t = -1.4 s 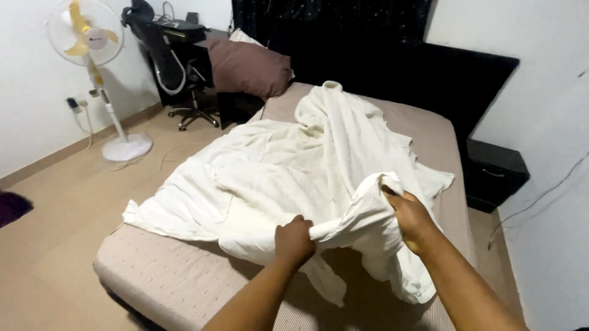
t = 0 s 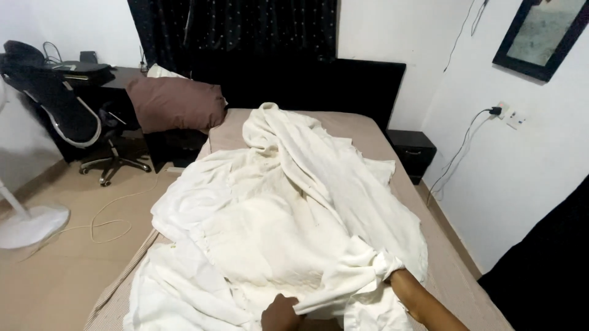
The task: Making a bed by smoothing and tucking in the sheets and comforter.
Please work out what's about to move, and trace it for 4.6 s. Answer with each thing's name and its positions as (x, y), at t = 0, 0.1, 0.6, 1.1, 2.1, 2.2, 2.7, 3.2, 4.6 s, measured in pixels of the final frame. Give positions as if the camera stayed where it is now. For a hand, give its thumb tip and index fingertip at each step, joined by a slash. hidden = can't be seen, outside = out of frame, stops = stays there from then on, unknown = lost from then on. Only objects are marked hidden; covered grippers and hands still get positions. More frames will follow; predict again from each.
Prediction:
white blanket: (290, 225) (290, 229) (287, 225) (280, 224) (253, 238) (250, 239) (257, 229) (284, 228) (303, 213)
left hand: (305, 315)/(295, 293) (301, 314)/(296, 306) (259, 314)/(254, 303) (241, 285)/(243, 281) outside/(299, 294) outside/(299, 294) (245, 277)/(246, 270) (243, 307)/(251, 305) (281, 255)/(280, 240)
right hand: (382, 294)/(379, 289) (392, 274)/(385, 274) (410, 251)/(401, 245) (373, 237)/(365, 233) (321, 305)/(315, 301) (316, 294)/(306, 295) (355, 243)/(337, 236) (406, 246)/(392, 244) (389, 242)/(359, 240)

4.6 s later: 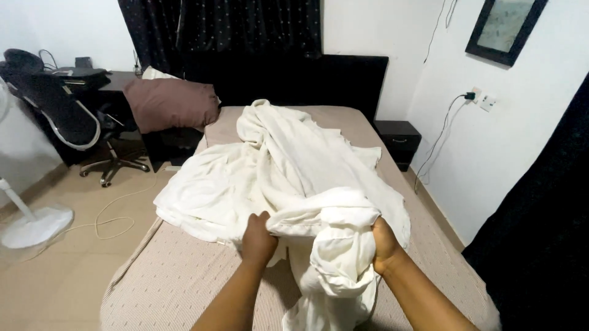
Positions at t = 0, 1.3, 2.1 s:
white blanket: (290, 193) (243, 184) (243, 179)
left hand: (273, 231)/(272, 220) (266, 232)/(281, 211) (237, 197)/(227, 179)
right hand: (360, 210)/(337, 211) (276, 229)/(285, 220) (280, 199)/(285, 186)

